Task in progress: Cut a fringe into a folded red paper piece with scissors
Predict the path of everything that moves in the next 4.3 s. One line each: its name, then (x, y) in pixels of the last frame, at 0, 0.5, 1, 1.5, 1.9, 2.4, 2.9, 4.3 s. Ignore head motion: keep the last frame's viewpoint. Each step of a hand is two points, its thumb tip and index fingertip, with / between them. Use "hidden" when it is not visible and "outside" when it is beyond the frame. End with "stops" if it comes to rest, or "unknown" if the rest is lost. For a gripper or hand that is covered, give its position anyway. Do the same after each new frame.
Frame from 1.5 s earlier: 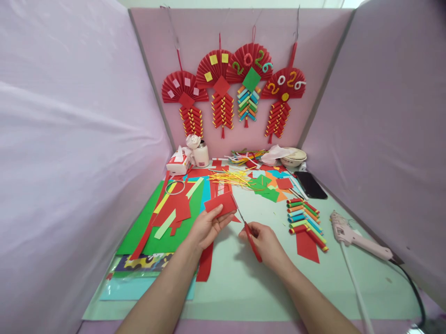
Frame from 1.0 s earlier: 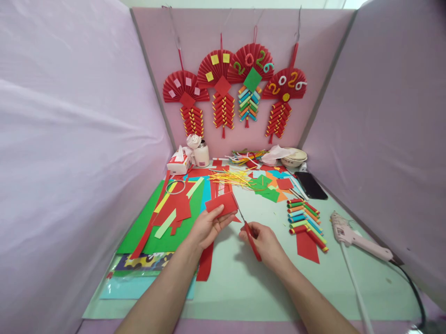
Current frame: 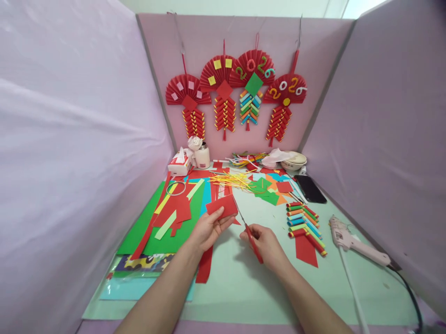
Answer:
right hand: (241, 232)/(246, 240) (242, 234)/(244, 241) (239, 241)/(242, 241) (239, 239)/(243, 239) stops

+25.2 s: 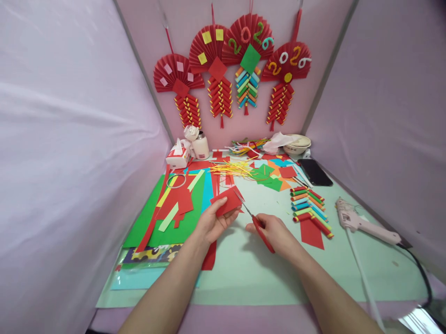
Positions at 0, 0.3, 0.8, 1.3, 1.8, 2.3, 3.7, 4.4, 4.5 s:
left hand: (228, 199)/(231, 198) (228, 199)/(229, 197) (222, 196)/(223, 193) (225, 197)/(225, 193) (226, 197)/(227, 193) (226, 197)/(227, 193) (229, 199)/(230, 195) stops

